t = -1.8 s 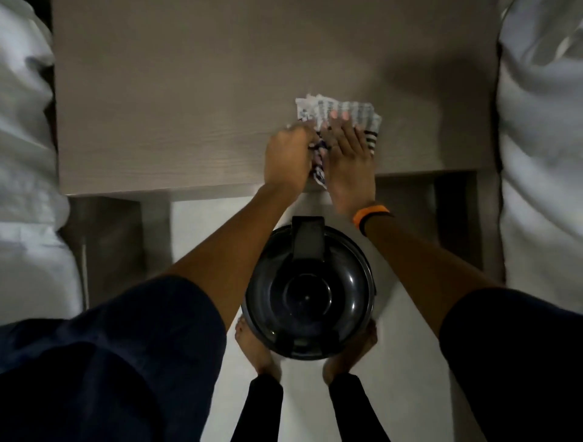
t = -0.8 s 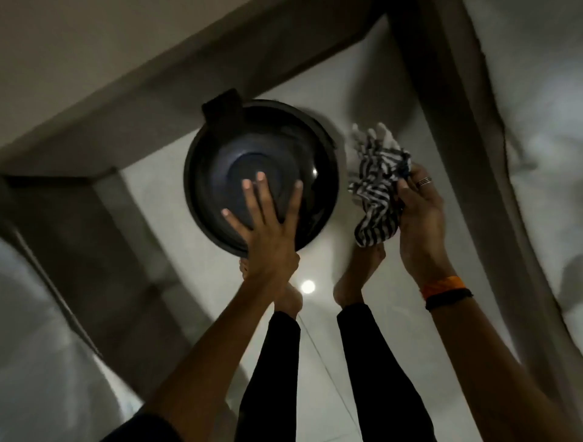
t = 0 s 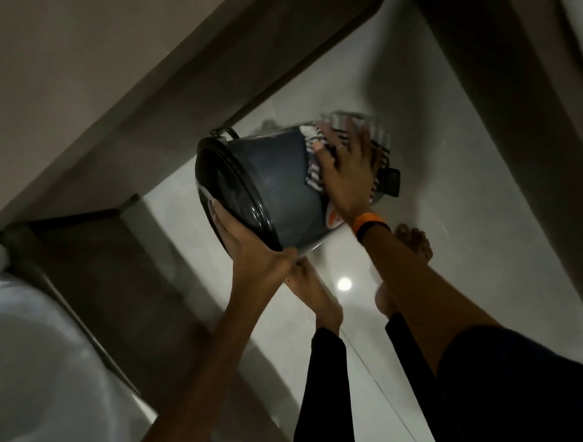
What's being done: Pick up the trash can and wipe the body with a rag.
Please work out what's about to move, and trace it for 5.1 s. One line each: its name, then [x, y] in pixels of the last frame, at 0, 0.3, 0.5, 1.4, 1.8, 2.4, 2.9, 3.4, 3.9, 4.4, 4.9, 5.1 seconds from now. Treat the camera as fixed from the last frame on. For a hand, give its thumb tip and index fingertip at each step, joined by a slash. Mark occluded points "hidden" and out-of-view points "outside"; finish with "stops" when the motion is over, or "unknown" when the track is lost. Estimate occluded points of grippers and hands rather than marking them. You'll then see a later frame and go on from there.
black and white checked rag: [344, 153] [338, 145] [316, 157] [334, 165] [335, 159] [323, 194] [381, 198] [326, 179] [325, 197] [302, 183] [317, 210] [320, 218]
dark grey pedal trash can with black lid: [287, 187] [293, 190] [300, 190] [304, 207] [313, 197] [309, 191] [314, 194] [288, 182] [285, 223] [285, 229] [300, 236] [329, 245]
left hand: [304, 246]/[223, 191] [310, 250]/[238, 196] [312, 261]/[253, 206] [303, 292]/[263, 238] [338, 250]/[267, 207] [283, 179]/[254, 141] [313, 191]/[277, 146] [292, 211]/[271, 156] [313, 190]/[248, 164] [291, 190]/[245, 151] [269, 167]/[237, 156] [280, 185]/[253, 181]
right hand: [310, 154]/[314, 131] [329, 137]/[328, 120] [296, 150]/[282, 130] [321, 164]/[312, 140] [315, 165]/[313, 140] [305, 219]/[306, 181] [393, 189]/[392, 176] [322, 186]/[329, 154] [321, 200]/[317, 172] [300, 188]/[291, 172] [309, 217]/[304, 191] [313, 234]/[311, 207]

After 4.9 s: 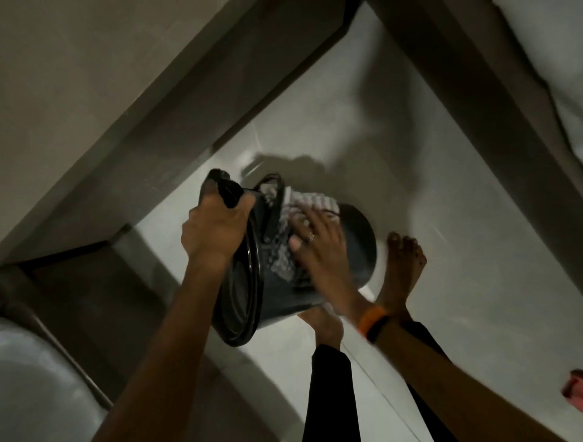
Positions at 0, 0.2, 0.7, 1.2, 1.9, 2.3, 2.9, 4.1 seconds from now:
black and white checked rag: [299, 230] [305, 236] [288, 213] [356, 213] [300, 253] [272, 231] [331, 201] [303, 223]
dark grey pedal trash can with black lid: [287, 255] [317, 262] [312, 259] [307, 252] [304, 255] [302, 246] [294, 235] [319, 203]
left hand: [247, 192]/[217, 183] [260, 208]/[235, 205] [250, 266]/[229, 239] [250, 250]/[228, 236] [243, 246]/[223, 215] [243, 228]/[228, 220] [236, 221]/[211, 208] [263, 228]/[235, 200]
right hand: [291, 237]/[286, 212] [298, 253]/[295, 226] [285, 225]/[283, 204] [362, 221]/[373, 214] [319, 271]/[324, 256] [281, 246]/[274, 214] [306, 210]/[315, 183] [300, 252]/[286, 226]

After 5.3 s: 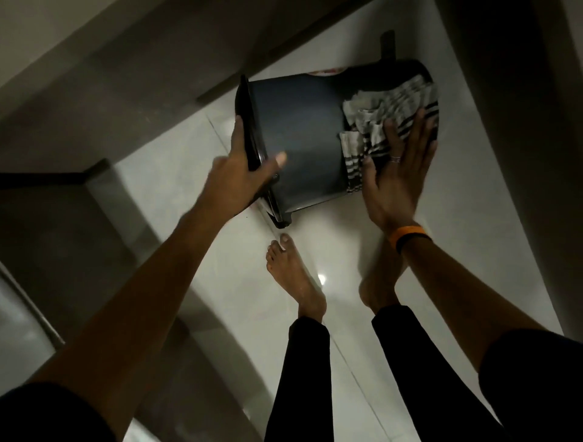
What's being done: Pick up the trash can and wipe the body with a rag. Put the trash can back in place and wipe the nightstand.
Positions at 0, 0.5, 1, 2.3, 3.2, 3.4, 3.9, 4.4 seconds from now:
black and white checked rag: [384, 123] [391, 109] [368, 103] [317, 176] [327, 179] [365, 193] [405, 173] [435, 60]
dark grey pedal trash can with black lid: [332, 137] [336, 163] [324, 154] [326, 151] [259, 121] [271, 113] [323, 103] [303, 152]
left hand: [283, 172]/[242, 120] [271, 188]/[256, 163] [243, 171]/[246, 181] [245, 160]/[243, 161] [313, 225]/[297, 166] [336, 208]/[307, 160] [308, 172]/[259, 120] [260, 147]/[213, 104]
right hand: [360, 156]/[385, 122] [377, 119]/[389, 94] [344, 120]/[353, 97] [316, 210]/[310, 177] [333, 192]/[341, 166] [379, 168]/[373, 147] [401, 118]/[391, 116] [465, 51]/outside

